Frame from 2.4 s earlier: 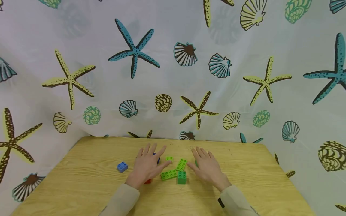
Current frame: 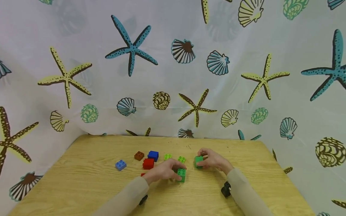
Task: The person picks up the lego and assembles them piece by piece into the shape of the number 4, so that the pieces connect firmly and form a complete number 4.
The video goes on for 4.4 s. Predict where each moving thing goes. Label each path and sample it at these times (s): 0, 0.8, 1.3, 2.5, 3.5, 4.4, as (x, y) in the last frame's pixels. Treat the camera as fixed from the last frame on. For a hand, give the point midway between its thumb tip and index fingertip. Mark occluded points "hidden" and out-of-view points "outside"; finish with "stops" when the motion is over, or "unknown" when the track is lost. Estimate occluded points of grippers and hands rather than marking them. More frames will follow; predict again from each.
green square lego brick: (182, 175) (182, 164) (182, 161) (187, 162) stops
green square lego brick: (199, 161) (192, 166) (188, 168) (187, 170) stops
left hand: (175, 166) (174, 156) (174, 154) (179, 156) (180, 157) (173, 152)
right hand: (186, 155) (178, 160) (175, 161) (177, 161) (178, 159) (179, 154)

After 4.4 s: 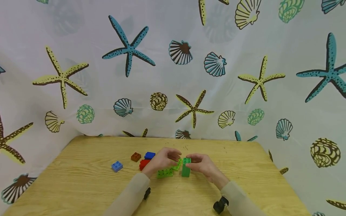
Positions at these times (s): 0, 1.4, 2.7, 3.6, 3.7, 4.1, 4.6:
long lime green lego plate: (165, 173) (166, 174) (169, 166) (171, 158) (171, 157) (175, 157) (181, 159)
left hand: (170, 154) (159, 168) (161, 161) (166, 153) (167, 152) (171, 151) (175, 152)

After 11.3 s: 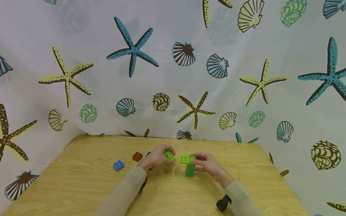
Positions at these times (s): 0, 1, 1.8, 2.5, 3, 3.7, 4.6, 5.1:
long lime green lego plate: (170, 155) (172, 151) (179, 156) (181, 157) stops
left hand: (166, 154) (170, 148) (177, 151) (178, 152) (178, 152) (177, 149) (177, 148) (168, 147)

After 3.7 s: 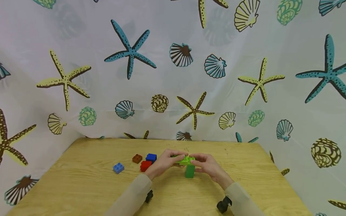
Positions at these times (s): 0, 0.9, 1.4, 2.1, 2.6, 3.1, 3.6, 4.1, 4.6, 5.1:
small flat red lego piece: hidden hidden (143, 180) (143, 180) (143, 180) (143, 180) (143, 180) (144, 180) (147, 175) (154, 167)
left hand: (176, 150) (176, 149) (168, 148) (156, 153) (148, 160) (141, 167) (140, 172) (140, 174) (144, 168) (151, 161)

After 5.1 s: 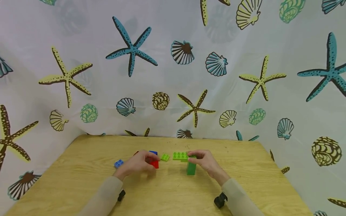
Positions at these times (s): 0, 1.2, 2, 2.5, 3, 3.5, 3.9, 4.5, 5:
small flat red lego piece: (155, 164) (167, 157) (176, 160) stops
left hand: (151, 158) (162, 150) (171, 152) (171, 148) (171, 148) (170, 148) (168, 145) (160, 149) (160, 152)

